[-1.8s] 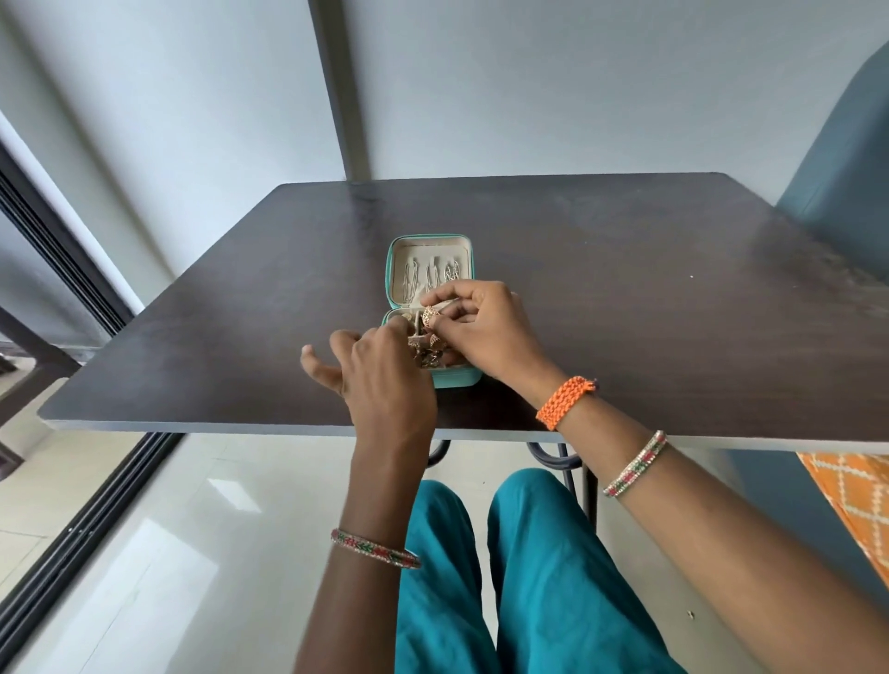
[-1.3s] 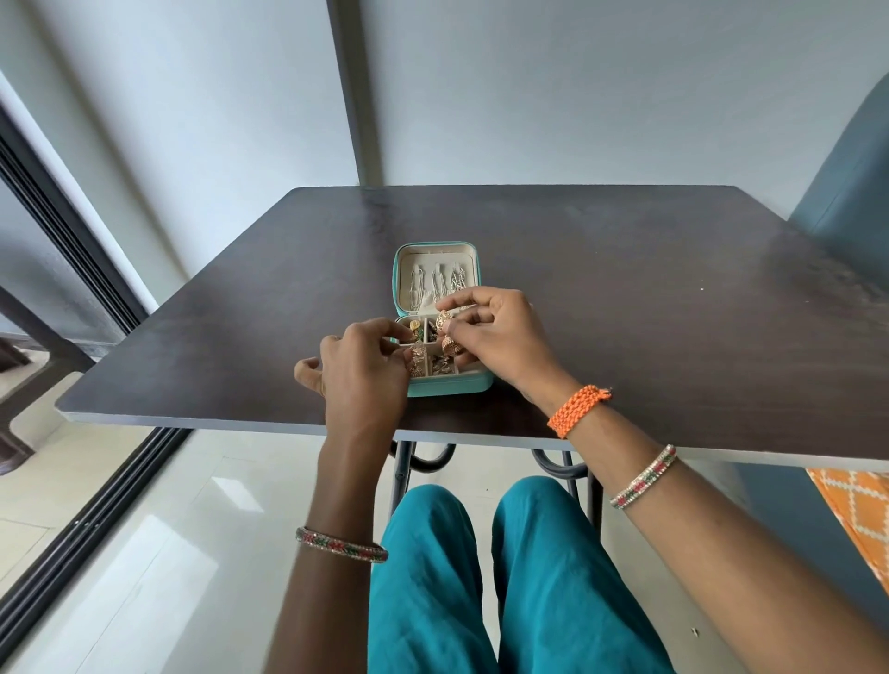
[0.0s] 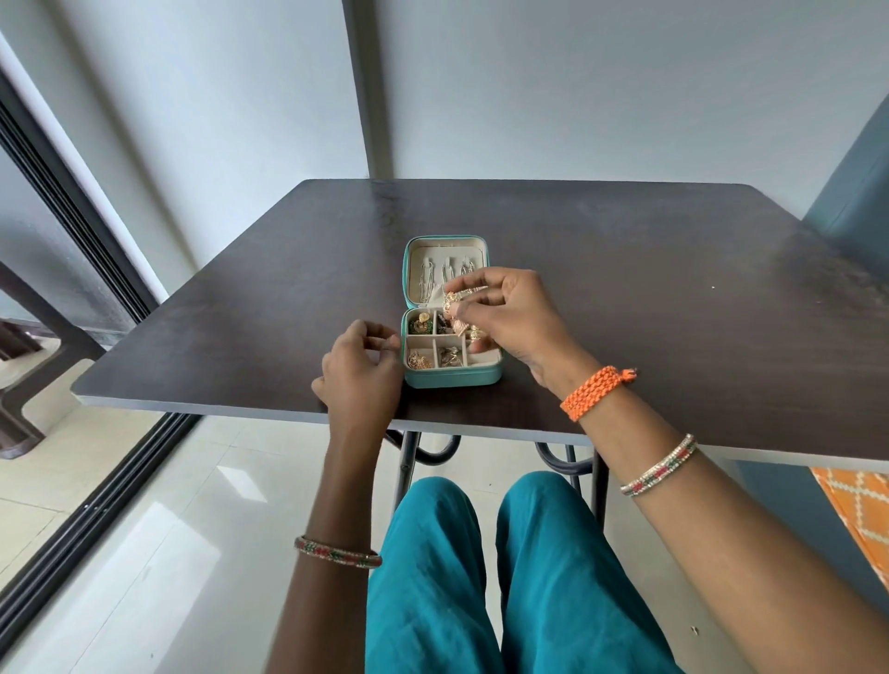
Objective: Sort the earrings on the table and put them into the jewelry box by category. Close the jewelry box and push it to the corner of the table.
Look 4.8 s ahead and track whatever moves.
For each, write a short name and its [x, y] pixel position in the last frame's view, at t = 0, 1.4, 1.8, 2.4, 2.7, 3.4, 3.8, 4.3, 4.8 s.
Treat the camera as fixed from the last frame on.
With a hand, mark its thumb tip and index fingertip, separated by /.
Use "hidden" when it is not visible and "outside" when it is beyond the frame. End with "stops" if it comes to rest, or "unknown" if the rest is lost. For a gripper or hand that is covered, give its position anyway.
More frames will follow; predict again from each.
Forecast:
turquoise zippered jewelry box: [450, 328] [450, 328] [450, 328] [477, 308] [512, 300] [513, 299] [515, 303] [517, 304] [517, 311]
left hand: [388, 337]/[396, 339] [398, 333]/[401, 345] [377, 304]/[385, 312] [446, 267]/[448, 275] [471, 277]/[477, 272] [470, 281]/[467, 258] [469, 287]/[464, 261] [472, 288]/[468, 261] [451, 295]/[470, 270]
right hand: [450, 308]/[444, 291] [424, 343]/[420, 346] [504, 274]/[497, 274] [510, 271]/[505, 279] [539, 268]/[534, 265] [544, 283]/[548, 254] [546, 288]/[547, 256] [544, 291]/[551, 252] [545, 296]/[546, 267]

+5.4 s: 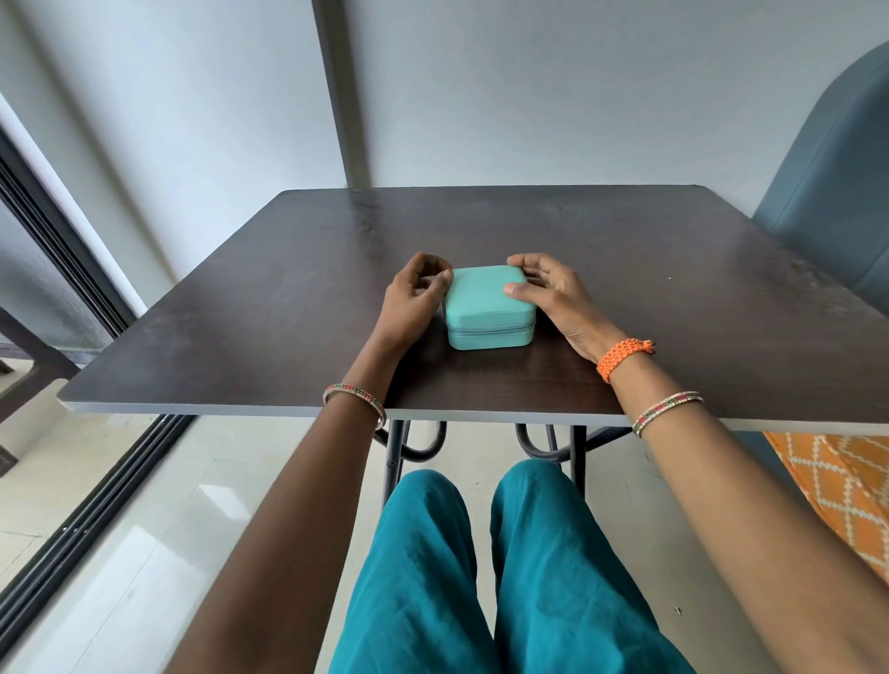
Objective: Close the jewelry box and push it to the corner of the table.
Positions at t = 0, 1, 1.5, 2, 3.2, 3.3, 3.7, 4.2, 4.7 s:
left hand: [449, 275]/[454, 275] [434, 287]/[442, 289] [423, 284]/[437, 291] [416, 320]/[419, 325] [465, 280]/[439, 281] [471, 287]/[451, 283] [470, 289]/[454, 292] [473, 291]/[458, 301] [471, 291]/[470, 308]
right hand: [507, 290]/[504, 271] [498, 342]/[492, 271] [499, 338]/[499, 275] [495, 334]/[502, 271] [513, 319]/[529, 315] [491, 330]/[508, 339] [479, 330]/[490, 337] [539, 333]/[537, 339] [545, 302]/[549, 306]

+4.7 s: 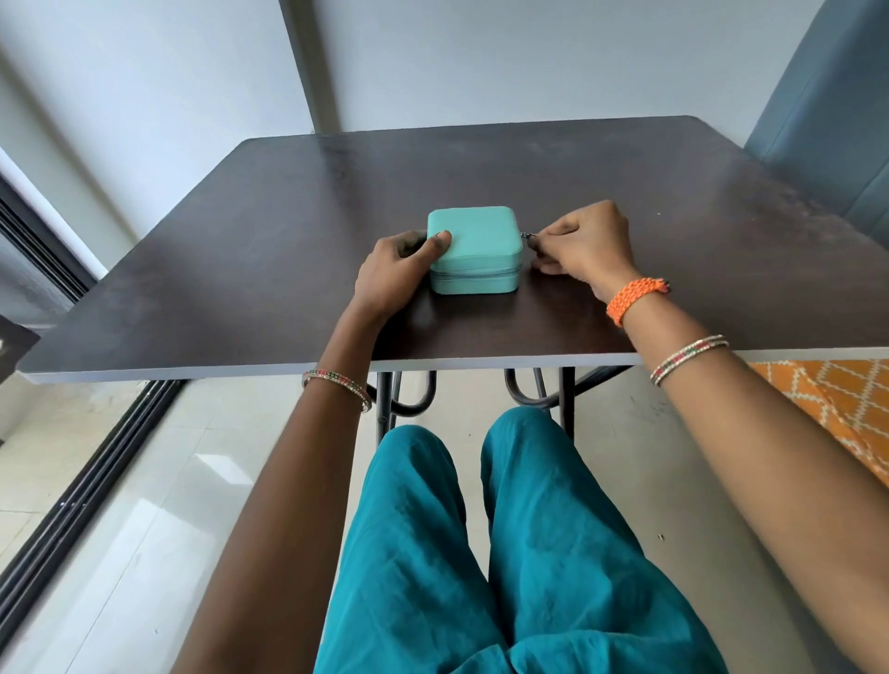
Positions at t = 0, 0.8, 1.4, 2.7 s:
turquoise zippered jewelry box: [474, 249] [473, 250] [473, 247] [322, 143]
left hand: [451, 232]/[451, 251] [448, 232]/[447, 241] [417, 222]/[430, 242] [295, 142]/[307, 153]
right hand: [530, 242]/[534, 246] [498, 216]/[492, 211] [526, 219]/[511, 243] [352, 151]/[344, 140]

